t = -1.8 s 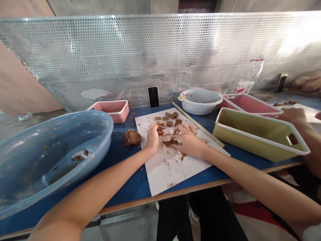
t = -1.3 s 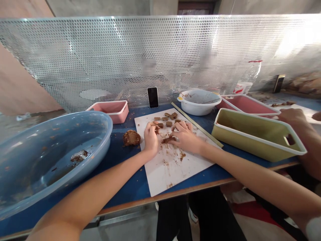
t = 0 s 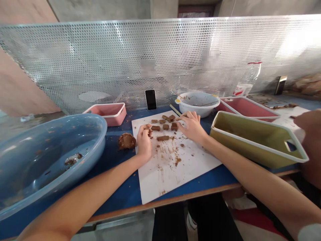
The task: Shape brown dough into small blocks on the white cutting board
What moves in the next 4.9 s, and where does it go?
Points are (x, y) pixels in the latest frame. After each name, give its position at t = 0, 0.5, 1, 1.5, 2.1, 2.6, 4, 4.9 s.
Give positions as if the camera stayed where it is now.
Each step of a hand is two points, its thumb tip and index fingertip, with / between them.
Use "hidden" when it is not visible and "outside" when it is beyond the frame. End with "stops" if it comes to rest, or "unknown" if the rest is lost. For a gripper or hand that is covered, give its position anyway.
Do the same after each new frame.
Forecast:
right hand: (177, 122)/(175, 122) (177, 123)/(174, 122) (225, 110)/(232, 118) unknown

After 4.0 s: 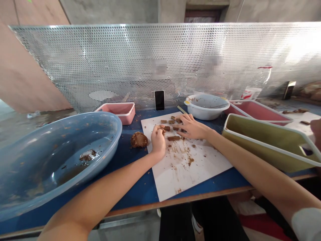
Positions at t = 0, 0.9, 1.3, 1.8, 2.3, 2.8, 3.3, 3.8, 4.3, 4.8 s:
left hand: (161, 131)/(164, 128) (161, 131)/(163, 128) (161, 131)/(164, 128) (166, 129)/(170, 127) (166, 133)/(173, 130) (169, 134)/(171, 133) (170, 137)/(171, 135) (170, 140)/(174, 133) (170, 140)/(173, 133) (166, 136)/(168, 132)
right hand: (177, 132)/(171, 127) (178, 129)/(176, 128) (182, 123)/(177, 122) (178, 135)/(177, 133) (178, 139)/(179, 137) (177, 139)/(178, 137) (176, 139)/(178, 137) (177, 138)/(179, 138) (177, 138)/(177, 136) (179, 136)/(178, 133)

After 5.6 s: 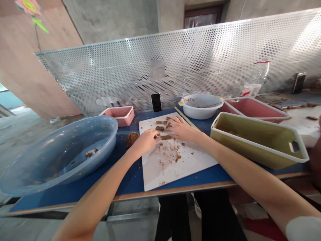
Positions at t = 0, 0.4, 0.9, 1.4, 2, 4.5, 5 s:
left hand: (160, 137)/(160, 137) (151, 133)/(155, 130) (133, 123)/(135, 123) (137, 126)/(138, 123) (140, 127)/(137, 123) unknown
right hand: (169, 134)/(167, 132) (169, 133)/(168, 131) (170, 132)/(168, 131) (139, 144)/(145, 137) (134, 144)/(136, 136) (135, 144)/(137, 138) (137, 143)/(138, 140)

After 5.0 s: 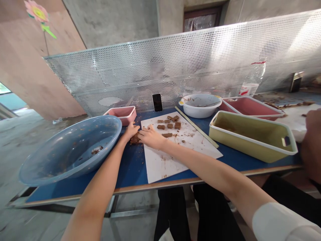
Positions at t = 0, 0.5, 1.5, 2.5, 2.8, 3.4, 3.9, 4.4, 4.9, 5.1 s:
small brown dough piece: hidden hidden hidden (147, 134) (147, 128) hidden hidden hidden (153, 137) (153, 137)
right hand: (139, 141)/(141, 138) (139, 140)/(141, 135) (136, 142)/(141, 141) (142, 134)/(147, 138) (143, 128)/(145, 131) (151, 125)/(150, 120) unknown

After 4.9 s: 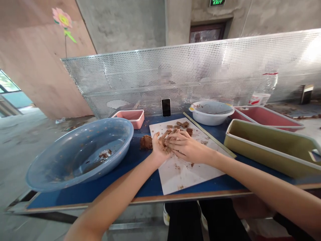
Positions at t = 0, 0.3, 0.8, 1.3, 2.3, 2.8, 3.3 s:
small brown dough piece: (166, 142) (167, 142) (168, 143) (170, 146) (168, 146) (168, 146) (171, 147)
left hand: (162, 132)/(171, 128) (163, 130)/(171, 126) (166, 130)/(176, 127) (171, 132)/(176, 132) (169, 132)/(177, 130) (169, 132)/(178, 131) (170, 133)/(180, 132)
right hand: (172, 151)/(162, 147) (172, 152)/(163, 147) (172, 146)/(167, 145) (172, 147)/(170, 148) (238, 119)/(241, 118) (236, 123)/(250, 129) (183, 138)/(182, 138)

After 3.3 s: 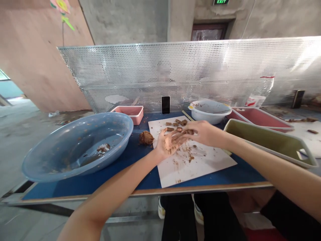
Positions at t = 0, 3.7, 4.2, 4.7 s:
right hand: (182, 135)/(180, 134) (155, 132)/(153, 113) (154, 129)/(156, 111) (154, 128)/(156, 112)

